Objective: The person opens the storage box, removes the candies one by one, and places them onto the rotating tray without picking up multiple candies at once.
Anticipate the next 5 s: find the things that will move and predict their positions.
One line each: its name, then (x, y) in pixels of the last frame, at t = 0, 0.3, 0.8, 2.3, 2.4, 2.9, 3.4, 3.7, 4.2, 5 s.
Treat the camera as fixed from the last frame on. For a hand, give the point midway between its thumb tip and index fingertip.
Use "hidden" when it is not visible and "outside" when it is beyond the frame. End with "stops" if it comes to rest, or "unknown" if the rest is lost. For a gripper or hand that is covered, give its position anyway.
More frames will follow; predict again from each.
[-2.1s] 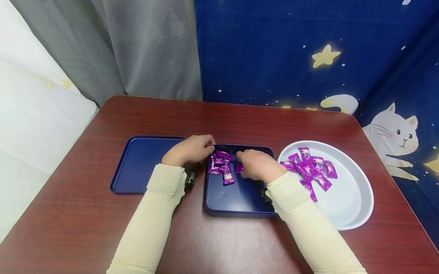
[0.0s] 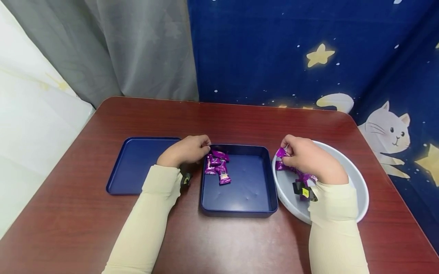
purple wrapped candy: (282, 153) (290, 154) (299, 156) hidden hidden hidden hidden hidden hidden hidden
right hand: (279, 155) (288, 156) (296, 160) (295, 158) (291, 157) (266, 156) (243, 162) (230, 167) (219, 178) (226, 181)

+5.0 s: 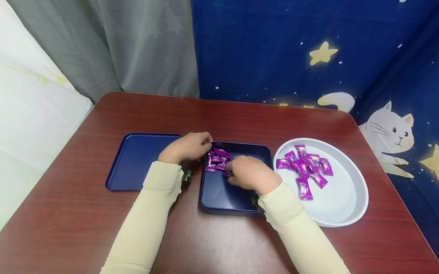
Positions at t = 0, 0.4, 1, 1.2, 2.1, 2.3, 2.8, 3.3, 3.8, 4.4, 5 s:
purple wrapped candy: (228, 173) (233, 174) (234, 174) (234, 174) (236, 163) (239, 160) (256, 152) (281, 148) (299, 151) (303, 155) (303, 157)
right hand: (227, 180) (230, 175) (231, 174) (232, 174) (234, 166) (234, 163) (251, 153) (276, 149) (293, 154) (297, 159) (297, 161)

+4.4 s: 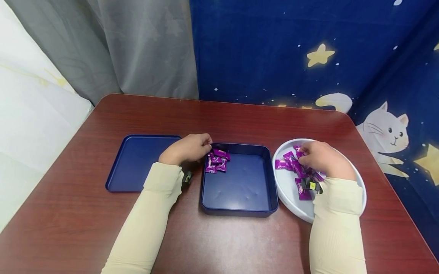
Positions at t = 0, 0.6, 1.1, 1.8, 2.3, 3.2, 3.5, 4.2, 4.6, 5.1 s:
purple wrapped candy: (222, 154) (222, 154) (222, 154) (222, 154) (222, 154) (220, 154) (220, 155) (229, 162) (232, 166) (233, 167)
right hand: (296, 159) (296, 162) (294, 154) (284, 145) (259, 148) (219, 158) (218, 159) (227, 167) (231, 170) (231, 171)

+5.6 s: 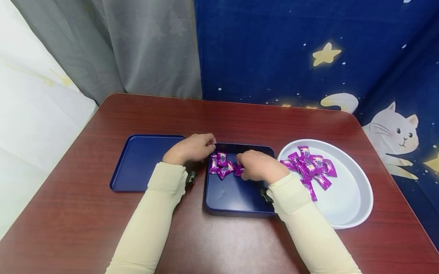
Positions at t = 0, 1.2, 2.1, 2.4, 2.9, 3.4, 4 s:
purple wrapped candy: (239, 170) (253, 162) (286, 150) (302, 150) (311, 154) (312, 156) hidden
right hand: (238, 174) (249, 164) (284, 151) (297, 152) (305, 157) (306, 159) (305, 152)

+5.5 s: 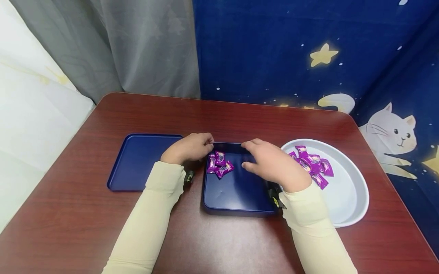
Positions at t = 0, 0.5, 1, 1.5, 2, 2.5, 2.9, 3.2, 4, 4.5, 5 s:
purple wrapped candy: (224, 169) (224, 169) (221, 172) (225, 173) (232, 176) (233, 175) (233, 176) (235, 173) (254, 160) (282, 151) (297, 152)
right hand: (239, 155) (221, 168) (219, 175) (224, 179) (227, 176) (230, 179) (232, 179) (232, 176) (251, 161) (278, 152) (291, 155)

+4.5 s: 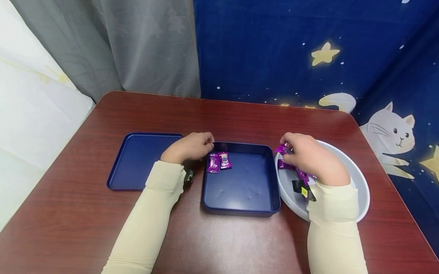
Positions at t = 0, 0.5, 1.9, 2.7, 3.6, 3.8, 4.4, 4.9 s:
purple wrapped candy: (282, 150) (297, 151) (302, 154) hidden hidden hidden hidden hidden
purple wrapped candy: (225, 161) (225, 161) (225, 161) (225, 161) (224, 161) (224, 163) (228, 167) (231, 171)
right hand: (279, 151) (292, 154) (297, 156) (258, 152) (219, 164) (220, 166) (226, 172) (231, 173)

